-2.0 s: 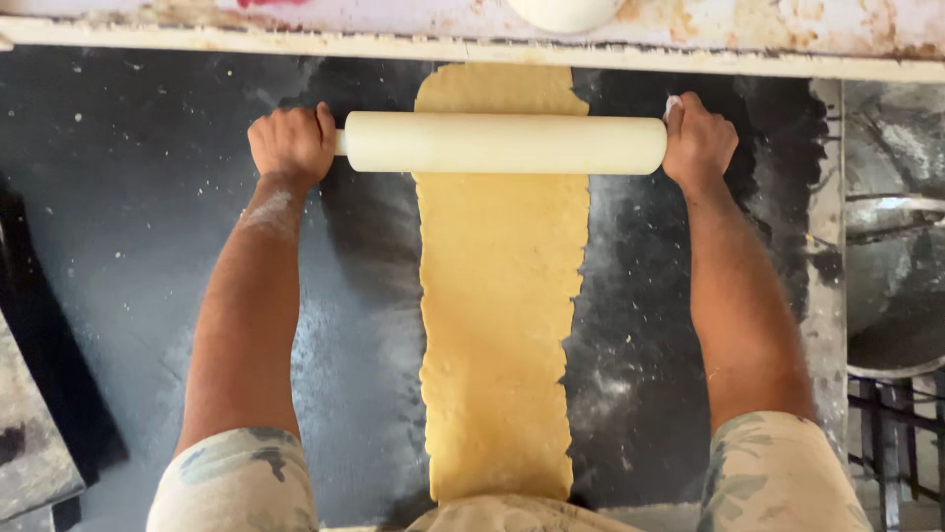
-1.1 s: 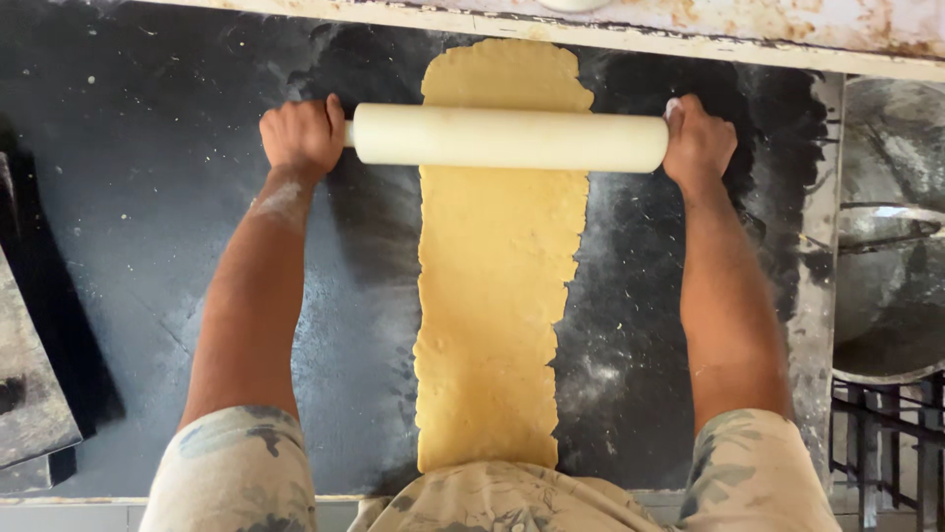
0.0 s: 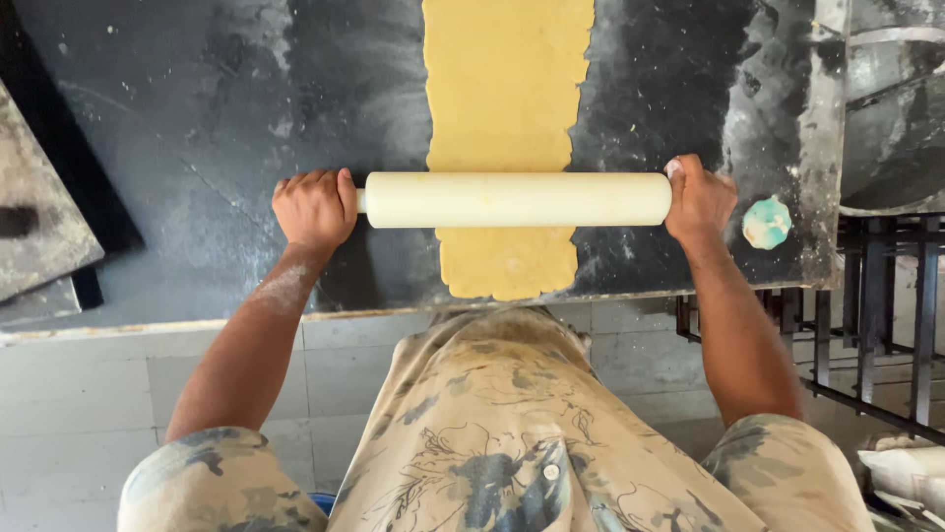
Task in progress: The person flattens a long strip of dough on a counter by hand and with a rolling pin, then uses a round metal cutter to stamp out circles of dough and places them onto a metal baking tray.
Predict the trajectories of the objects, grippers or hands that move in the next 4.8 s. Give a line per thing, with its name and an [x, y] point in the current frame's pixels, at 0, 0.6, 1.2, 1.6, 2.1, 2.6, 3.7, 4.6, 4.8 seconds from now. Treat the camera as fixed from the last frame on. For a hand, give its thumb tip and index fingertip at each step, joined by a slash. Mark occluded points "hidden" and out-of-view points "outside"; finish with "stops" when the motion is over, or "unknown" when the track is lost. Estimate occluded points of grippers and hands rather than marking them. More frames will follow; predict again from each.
white rolling pin: [517, 199] [519, 259] [520, 270] [535, 161] [529, 45] outside [535, 216] [536, 206] [495, 164]
left hand: [343, 172]/[339, 187] [341, 240]/[338, 257] [348, 242]/[341, 267] [361, 133]/[348, 160] [360, 5]/[347, 39] outside [361, 176]/[342, 209] [457, 336]/[459, 346] [458, 314]/[462, 319]
right hand: [676, 166]/[674, 167] [674, 222]/[672, 222] [680, 230]/[677, 228] [700, 118]/[695, 119] [695, 3]/[689, 11] outside [698, 177]/[700, 174] [604, 48]/[589, 45] outside

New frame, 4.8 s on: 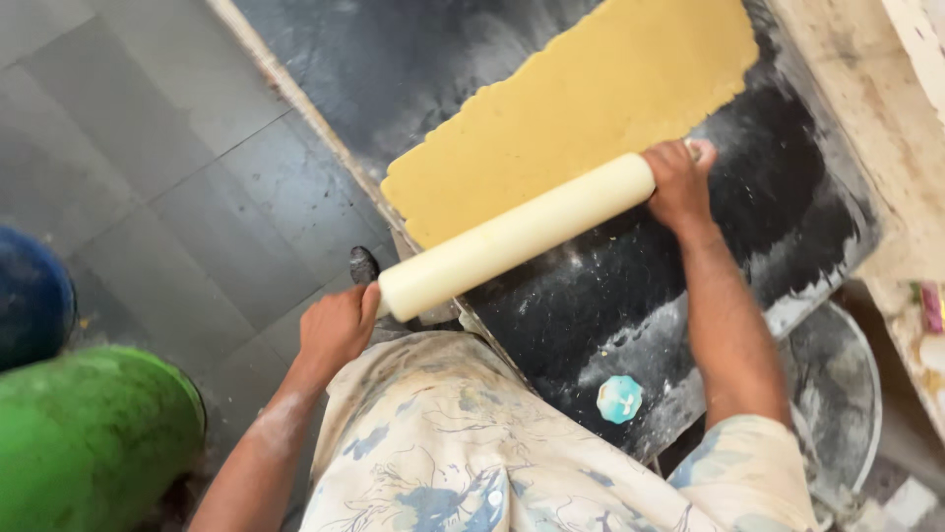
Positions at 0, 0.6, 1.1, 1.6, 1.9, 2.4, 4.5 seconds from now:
white rolling pin: [517, 236] [503, 173] [517, 195] [560, 252] [565, 265] [523, 214] [711, 174]
left hand: [375, 289]/[371, 299] [363, 231]/[359, 260] [379, 265]/[374, 290] [429, 316]/[420, 346] [438, 334]/[429, 364] [384, 280]/[376, 314] [583, 250]/[556, 240]
right hand: [646, 176]/[635, 162] [628, 100]/[616, 92] [636, 111]/[630, 112] [673, 176]/[666, 172] [673, 188]/[664, 184] [644, 131]/[636, 131] [826, 117]/[816, 118]

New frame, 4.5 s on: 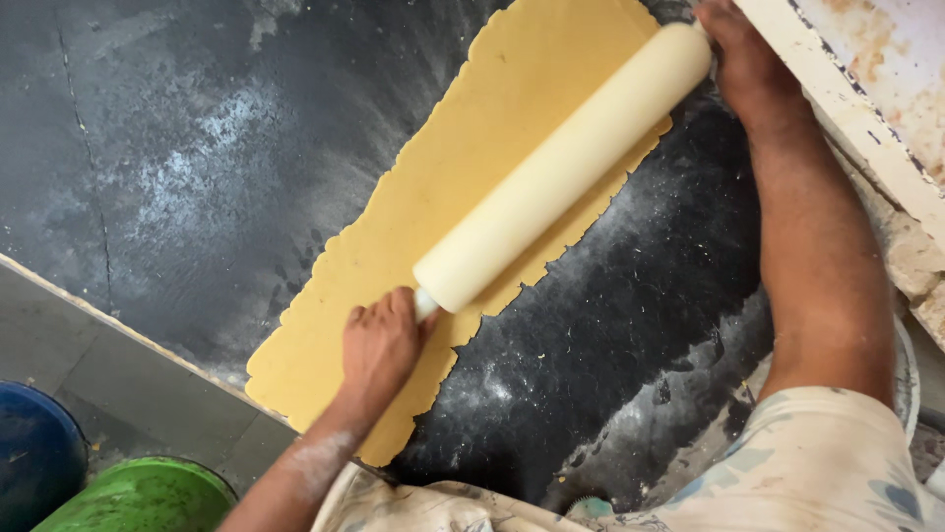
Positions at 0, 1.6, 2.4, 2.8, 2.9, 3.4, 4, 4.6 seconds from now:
white rolling pin: [564, 166] [557, 203] [545, 174] [478, 122] [471, 132] [456, 313] [378, 395] [432, 414]
left hand: [439, 311]/[405, 311] [455, 342]/[420, 334] [458, 321]/[423, 320] [392, 283]/[358, 281] [381, 295]/[348, 290] [394, 380]/[368, 364] [359, 399]/[327, 388] [379, 410]/[352, 411]
right hand: [710, 18]/[701, 18] [707, 43]/[719, 27] outside outside outside [637, 65]/[623, 56] [550, 57]/[543, 59] [599, 59]/[578, 65]

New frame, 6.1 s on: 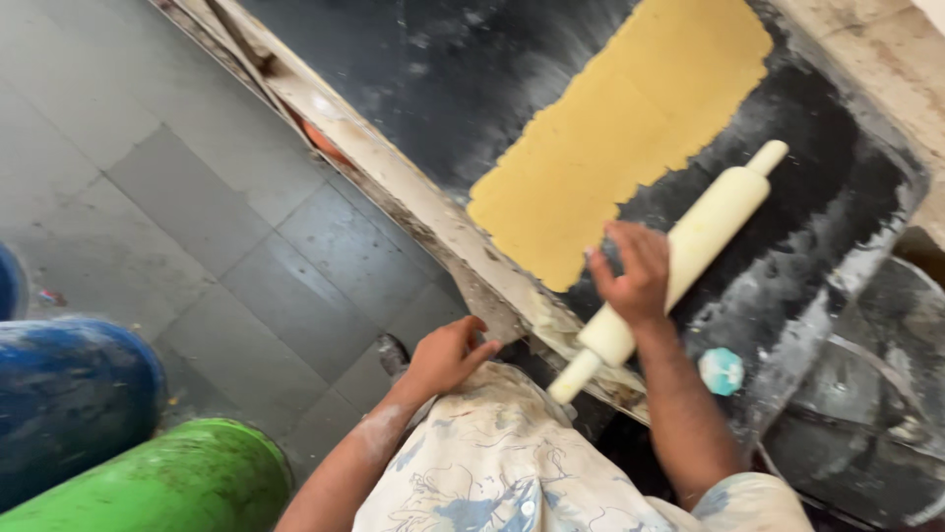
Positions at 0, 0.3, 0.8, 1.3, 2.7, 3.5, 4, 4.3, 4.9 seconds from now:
small blue and white cookie cutter: [721, 371] [721, 371] [721, 371] [674, 451] [490, 266] [549, 191] [610, 103] [616, 75] [685, 67]
left hand: [496, 347]/[481, 331] [396, 308]/[391, 299] [454, 320]/[455, 306] [486, 315]/[486, 305] [453, 239]/[461, 253] [494, 203]/[493, 216] [535, 128]/[538, 139] [554, 98]/[556, 114] [538, 89]/[547, 103]
right hand: [593, 248]/[607, 227] [492, 264]/[500, 242] [597, 335]/[619, 321] [682, 431]/[700, 448] [497, 249]/[496, 269] [554, 170]/[551, 190] [621, 73]/[616, 99] [636, 39]/[632, 62] [708, 26]/[720, 22]

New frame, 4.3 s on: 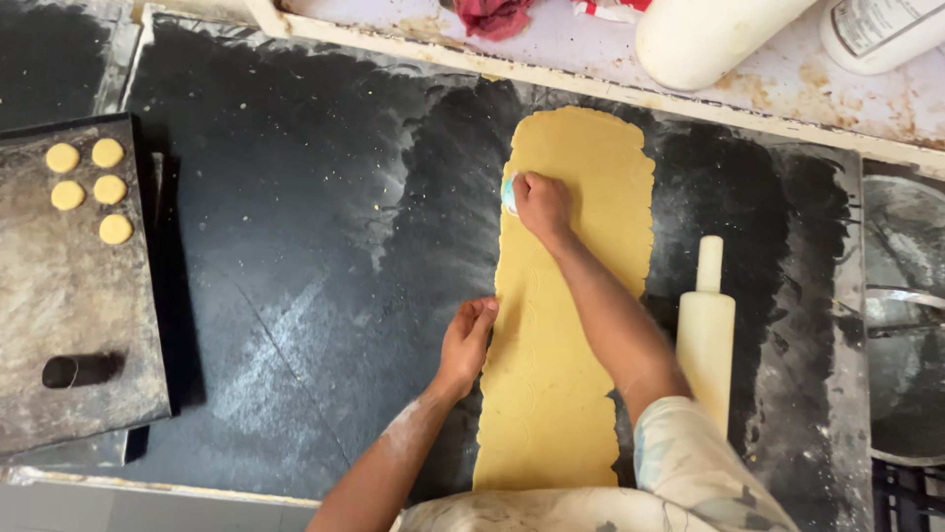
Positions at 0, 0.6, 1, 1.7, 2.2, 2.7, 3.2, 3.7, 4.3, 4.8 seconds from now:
small blue and white cookie cutter: [514, 194] [560, 105] [551, 156] [573, 357] [577, 495] outside [614, 506] [625, 434] [615, 379] [600, 446]
left hand: [489, 304]/[496, 304] [464, 295]/[478, 294] [469, 306]/[473, 299] [475, 416]/[477, 405] [489, 488]/[491, 472] [489, 488]/[492, 475] [489, 468]/[489, 458] [483, 452]/[489, 442] [491, 455]/[492, 441] [492, 451]/[486, 432]
right hand: [520, 170]/[528, 188] [569, 83]/[578, 71] [560, 144]/[561, 158] [563, 311]/[561, 322] [562, 428]/[561, 433] [555, 497]/[558, 502] [594, 433]/[597, 444] [603, 365]/[606, 379] [595, 315]/[599, 323] [579, 372]/[582, 375]

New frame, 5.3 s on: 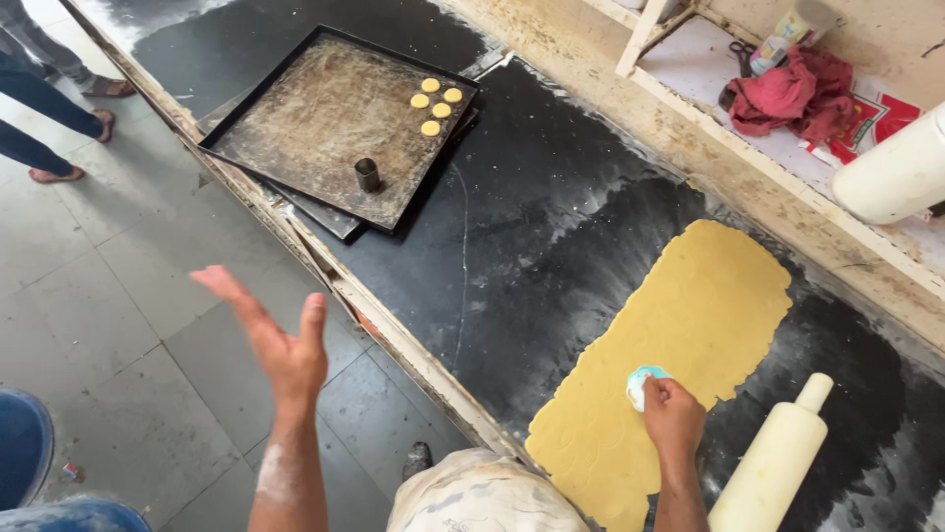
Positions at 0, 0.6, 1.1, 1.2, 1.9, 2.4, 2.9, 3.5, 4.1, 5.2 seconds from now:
small blue and white cookie cutter: [645, 387] [653, 393] [654, 398] [655, 395] [673, 403] [643, 484] [627, 520] [694, 441] [708, 380] [706, 321]
left hand: [323, 299]/[214, 275] [206, 303]/[51, 334] [240, 278]/[108, 282] [238, 277]/[106, 281] [392, 293]/[332, 238] [539, 424]/[541, 415] [553, 429]/[556, 422] [568, 414]/[567, 408] [583, 391]/[576, 381] [588, 374]/[588, 367]
right hand: [649, 379]/[656, 386] [653, 386]/[659, 393] [654, 393]/[658, 398] [654, 392]/[657, 396] [677, 400]/[681, 406] [652, 484]/[644, 482] [640, 509]/[634, 522] [699, 434]/[695, 453] [725, 367]/[722, 388] [725, 303]/[724, 317]

